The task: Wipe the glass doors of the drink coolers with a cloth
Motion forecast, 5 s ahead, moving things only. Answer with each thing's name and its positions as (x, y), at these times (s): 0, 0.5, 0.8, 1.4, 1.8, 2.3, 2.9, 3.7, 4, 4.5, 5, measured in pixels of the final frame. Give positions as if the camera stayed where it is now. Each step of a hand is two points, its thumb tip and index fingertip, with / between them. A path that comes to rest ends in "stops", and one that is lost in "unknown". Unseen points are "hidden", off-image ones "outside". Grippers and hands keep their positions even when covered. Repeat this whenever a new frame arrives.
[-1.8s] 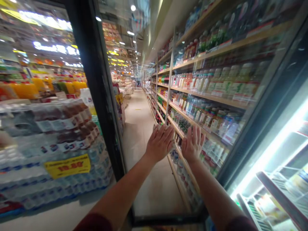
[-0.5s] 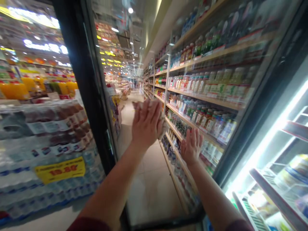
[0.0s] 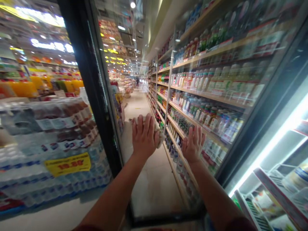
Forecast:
crumpled beige cloth: (148, 129) (160, 94) (138, 131) (165, 129) (131, 133) (149, 133) (136, 139) (162, 135) (133, 151) (166, 122) (136, 136)
left hand: (158, 134)/(154, 119) (171, 101)/(170, 80) (146, 132)/(139, 118) (173, 134)/(176, 121) (140, 133)/(131, 120) (158, 135)/(153, 121) (147, 140)/(143, 128) (172, 141)/(174, 130) (141, 150)/(137, 139) (176, 126)/(174, 111) (143, 135)/(133, 124)
right hand: (186, 139)/(192, 129) (185, 138)/(191, 128) (185, 138)/(191, 128) (185, 138)/(191, 128) (185, 138)/(191, 128) (189, 133)/(196, 122) (192, 123)/(202, 110) stops

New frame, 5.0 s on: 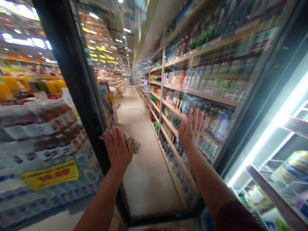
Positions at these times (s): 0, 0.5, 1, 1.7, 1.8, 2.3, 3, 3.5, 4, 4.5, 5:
crumpled beige cloth: (123, 141) (147, 123) (128, 124) (134, 121) (146, 122) (137, 126) (143, 114) (131, 114) (155, 117) (141, 149) (167, 138)
left hand: (131, 139)/(119, 128) (158, 125)/(151, 109) (138, 125)/(128, 110) (141, 119)/(127, 106) (156, 123)/(146, 109) (144, 125)/(135, 114) (154, 117)/(150, 103) (143, 115)/(132, 101) (166, 123)/(165, 108) (145, 145)/(133, 136) (178, 142)/(178, 129)
right hand: (183, 123)/(191, 111) (183, 123)/(191, 110) (183, 124)/(191, 111) (182, 123)/(190, 110) (181, 122)/(189, 110) (180, 120)/(186, 108) (181, 121)/(187, 108) (181, 122)/(187, 110) (181, 121)/(186, 110) (187, 110)/(189, 96) (188, 113)/(192, 98)

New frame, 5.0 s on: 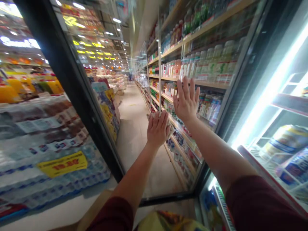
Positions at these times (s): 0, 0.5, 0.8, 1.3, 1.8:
crumpled beige cloth: (158, 123) (114, 134) (132, 120) (128, 114) (131, 104)
left hand: (169, 126)/(168, 114) (125, 131)/(108, 120) (143, 119)/(129, 107) (140, 114)/(129, 101) (128, 114)/(127, 98)
right hand: (176, 96)/(178, 81) (177, 98)/(181, 81) (176, 98)/(180, 81) (175, 97)/(178, 82) (135, 115)/(132, 101)

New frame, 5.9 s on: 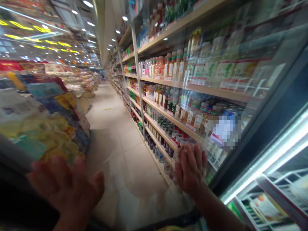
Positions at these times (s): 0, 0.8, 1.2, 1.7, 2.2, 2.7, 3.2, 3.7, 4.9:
crumpled beige cloth: (190, 160) (130, 182) (125, 195) (142, 179) (169, 173) (185, 175) (180, 173) (147, 177) (212, 121)
right hand: (178, 163)/(184, 150) (125, 181)/(109, 171) (127, 187)/(117, 177) (135, 180)/(129, 169) (153, 177)/(152, 164) (168, 174)/(176, 161) (165, 172)/(175, 156) (143, 175)/(141, 155) (179, 132)/(185, 98)

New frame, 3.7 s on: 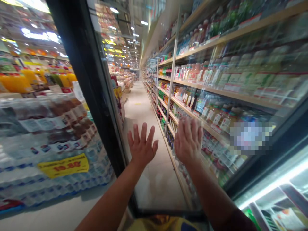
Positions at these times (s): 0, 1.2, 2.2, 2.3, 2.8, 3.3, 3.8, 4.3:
crumpled beige cloth: (189, 132) (234, 107) (295, 19) (271, 27) (250, 36) (230, 32) outside outside
left hand: (157, 140)/(154, 128) (154, 114)/(146, 95) (168, 68)/(150, 35) (167, 70)/(151, 37) (166, 72)/(157, 35) (167, 72)/(156, 37) stops
right hand: (185, 133)/(190, 118) (212, 112)/(220, 93) (297, 36)/(244, 50) (262, 42)/(241, 27) (234, 45)/outside (213, 52)/(203, 13) (224, 13)/outside outside

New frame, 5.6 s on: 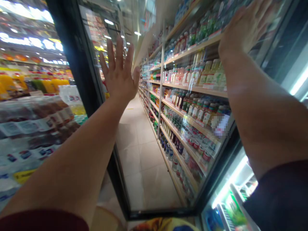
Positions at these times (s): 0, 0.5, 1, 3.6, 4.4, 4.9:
crumpled beige cloth: (250, 22) (203, 27) (204, 23) (179, 33) (175, 25) (173, 21)
right hand: (243, 24)/outside (186, 34)/(190, 1) (189, 32)/(185, 2) (159, 35)/(152, 15) unknown

